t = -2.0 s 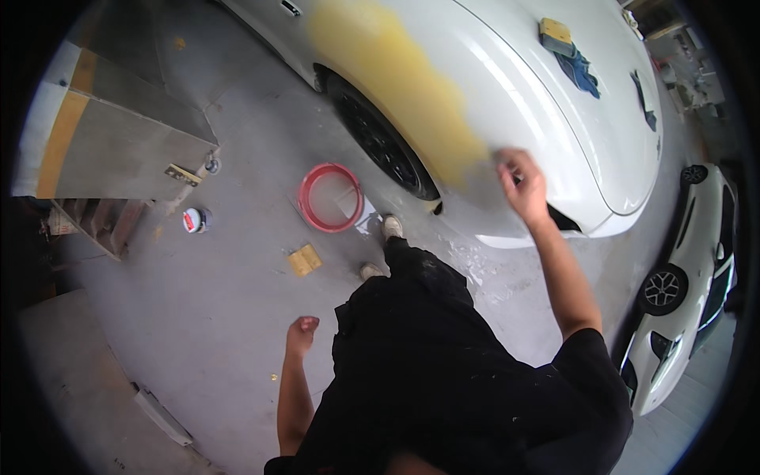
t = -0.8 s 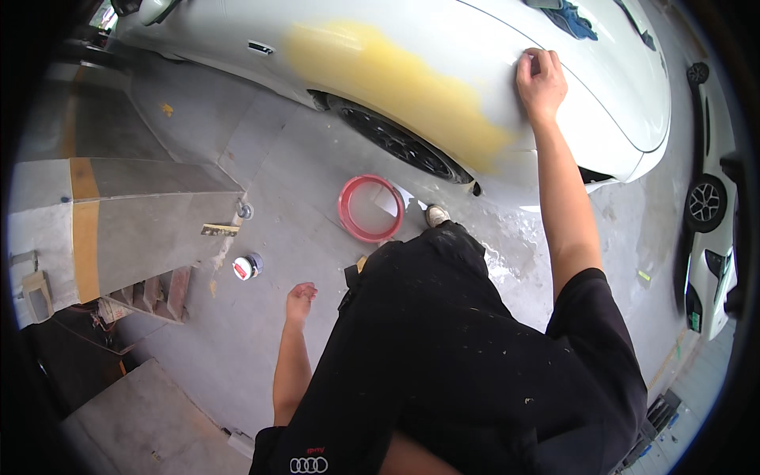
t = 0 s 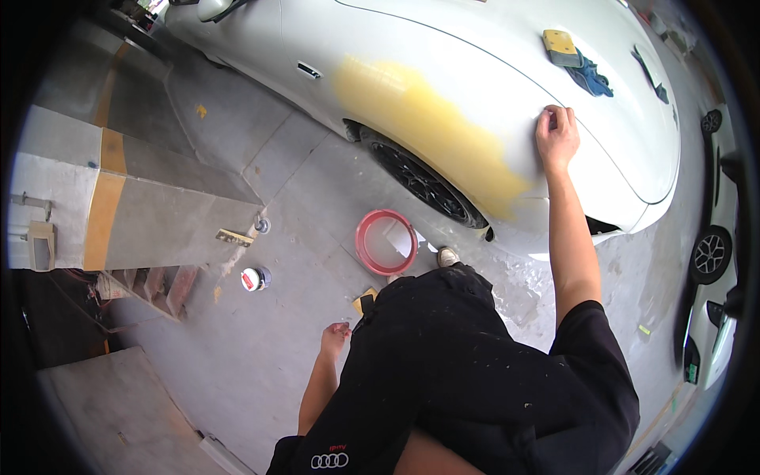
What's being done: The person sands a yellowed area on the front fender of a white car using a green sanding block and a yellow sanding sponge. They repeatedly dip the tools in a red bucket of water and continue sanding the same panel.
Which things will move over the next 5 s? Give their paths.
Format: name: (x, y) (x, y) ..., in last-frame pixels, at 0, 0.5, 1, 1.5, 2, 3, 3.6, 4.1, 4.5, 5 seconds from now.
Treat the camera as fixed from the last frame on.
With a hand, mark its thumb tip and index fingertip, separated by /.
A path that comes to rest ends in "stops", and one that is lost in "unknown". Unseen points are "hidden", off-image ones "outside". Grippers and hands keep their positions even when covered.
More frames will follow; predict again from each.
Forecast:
green and black sanding block: (562, 50) (562, 50) (562, 50) (562, 50) (562, 50) (426, 140) (424, 215) (486, 236) (503, 209) (522, 207)
yellow sanding sheet with holes: (559, 42) (559, 42) (559, 42) (559, 42) (559, 42) (418, 137) (411, 222) (468, 229) hidden hidden
left hand: (347, 324)/(348, 327) (352, 324)/(354, 326) (357, 322)/(358, 323) (360, 311)/(363, 315) (357, 319)/(359, 323) (365, 258)/(365, 250) (384, 194)/(427, 195) (445, 112)/(454, 104) (487, 82)/(519, 78) (490, 87)/(520, 82)
right hand: (547, 112)/(548, 111) (547, 110)/(548, 110) (546, 111)/(547, 110) (547, 108)/(548, 107) (553, 91)/(559, 84) (444, 169)/(443, 130) (438, 210)/(417, 181) (465, 228)/(485, 224) (489, 193)/(508, 202) (502, 190)/(522, 199)

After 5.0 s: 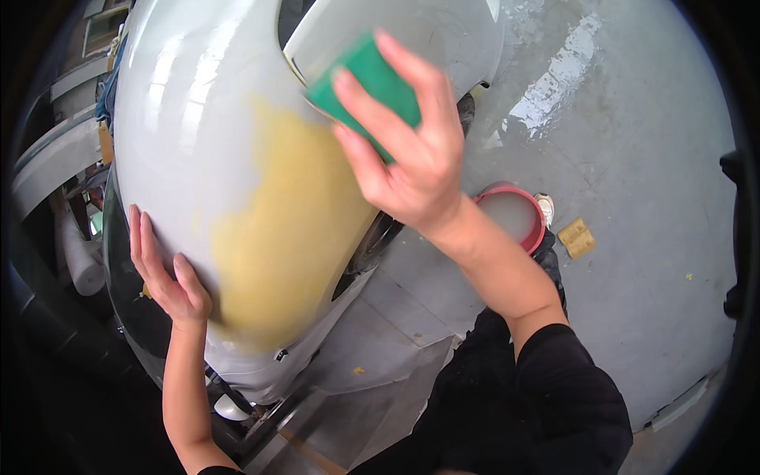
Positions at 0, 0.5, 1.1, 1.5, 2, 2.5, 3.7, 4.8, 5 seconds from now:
green and black sanding block: (365, 95) (385, 118) (349, 51) (360, 72) (369, 120) (398, 142) (487, 244) (490, 210) (490, 210)
yellow sanding sheet with holes: hidden hidden hidden hidden hidden hidden (487, 242) (490, 210) (490, 210)
red plastic bucket: (509, 218) (509, 218) (509, 218) (509, 218) (509, 218) (509, 218) (509, 218) (517, 238) (513, 235)
left hand: (172, 252)/(141, 211) (174, 253)/(141, 211) (168, 254)/(137, 209) (169, 252)/(136, 208) (173, 250)/(139, 208) (168, 249)/(136, 206) (148, 247)/(124, 202) (184, 245)/(175, 212) (206, 243)/(192, 204)
right hand: (355, 141)/(350, 98) (361, 135)/(355, 98) (346, 88)/(338, 53) (359, 128)/(356, 93) (345, 148)/(332, 112) (392, 176)/(384, 146) (487, 241)/(501, 229) (516, 241)/(520, 238) (520, 245)/(525, 242)

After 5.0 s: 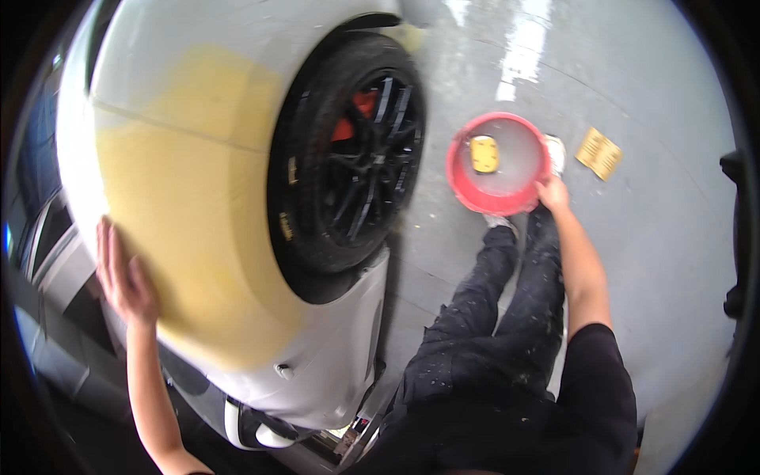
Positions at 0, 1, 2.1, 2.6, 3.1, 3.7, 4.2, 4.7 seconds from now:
green and black sanding block: (483, 154) (468, 171) (196, 131) (122, 86) (120, 109) (150, 109) (133, 71) (145, 117)
yellow sanding sheet with holes: (483, 154) (466, 168) hidden hidden hidden (138, 113) (130, 93) (138, 109)
right hand: (534, 183)/(540, 178) (459, 173)/(472, 164) (231, 149)/(216, 106) (197, 119)/(165, 84) (197, 127)/(171, 88) (203, 129)/(184, 90) (176, 112)/(152, 73) (194, 113)/(180, 66)

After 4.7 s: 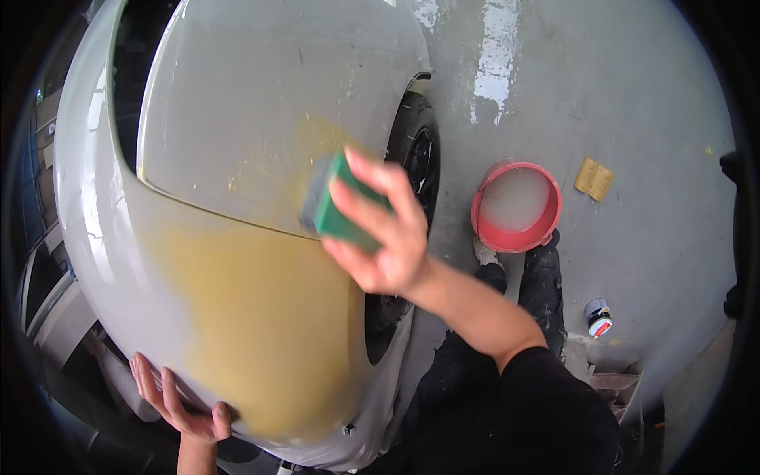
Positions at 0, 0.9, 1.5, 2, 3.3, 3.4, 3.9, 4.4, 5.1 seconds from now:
green and black sanding block: (347, 204) (348, 210) (368, 214) (371, 79) (325, 100) (361, 187) (307, 150) (382, 88) (397, 100)
yellow sanding sheet with holes: (283, 181) (324, 239) (352, 225) (356, 77) (302, 103) hidden hidden hidden (382, 97)
left hand: (216, 403)/(158, 363) (210, 389)/(148, 344) (211, 392)/(150, 346) (208, 392)/(148, 347) (207, 386)/(145, 340) (209, 386)/(147, 340) (213, 386)/(151, 341) (203, 383)/(140, 334) (199, 375)/(134, 322)
right hand: (316, 186)/(318, 125) (319, 183)/(341, 122) (352, 192)/(372, 147) (346, 128)/(369, 84) (312, 149)/(320, 98) (326, 195)/(329, 149) (293, 189)/(275, 145) (339, 122)/(357, 77) (370, 130)/(390, 95)

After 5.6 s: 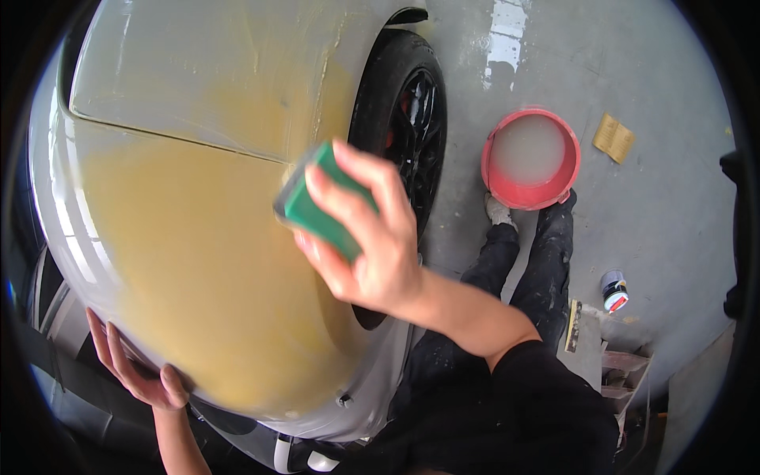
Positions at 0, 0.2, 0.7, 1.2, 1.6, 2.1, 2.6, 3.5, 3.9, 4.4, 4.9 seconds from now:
green and black sanding block: (328, 202) (335, 76) (351, 151) (438, 162) (511, 180) (516, 169) (525, 137) stops
yellow sanding sheet with holes: hidden hidden hidden hidden (511, 166) (522, 159) (506, 182) (289, 135) (283, 136) (253, 137) (260, 144)
left hand: (162, 367)/(101, 317) (160, 364)/(100, 317) (162, 375)/(102, 328) (156, 374)/(102, 329) (154, 374)/(100, 330) (154, 379)/(100, 333) (151, 380)/(100, 335) (163, 364)/(115, 326) (170, 373)/(122, 336) (177, 379)/(129, 344) unknown
right hand: (296, 183)/(306, 116) (311, 116)/(331, 56) (310, 180)/(300, 138) (442, 170)/(447, 139) (504, 171)/(507, 162) (519, 153)/(521, 151) (503, 172)/(505, 170) (263, 151)/(274, 137) (245, 158)/(274, 113) (202, 169)/(265, 93) (216, 173)/(270, 96)

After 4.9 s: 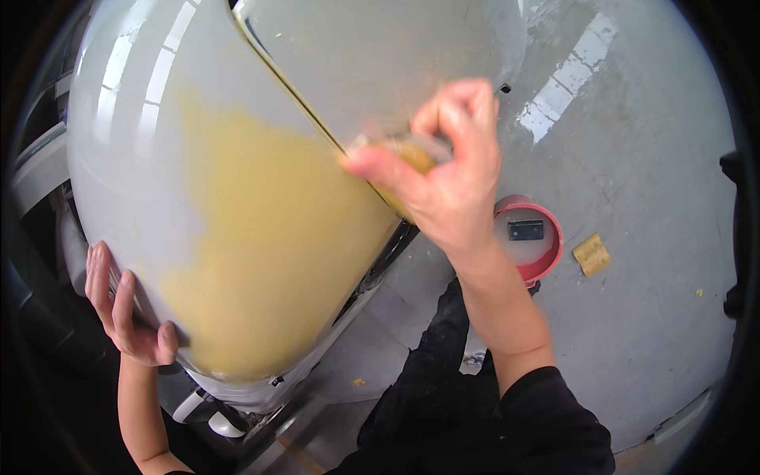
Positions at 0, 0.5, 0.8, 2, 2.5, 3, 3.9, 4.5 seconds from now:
yellow sanding sheet with holes: (401, 166) (397, 146) (396, 143) (404, 157) (389, 141) (368, 68) (410, 174) (414, 158)
right hand: (338, 158)/(432, 136) (342, 163)/(442, 134) (335, 152)/(443, 132) (353, 125)/(382, 123) (313, 87)/(350, 84) (307, 60)/(358, 54) (380, 158)/(383, 154) (370, 134)/(371, 132)

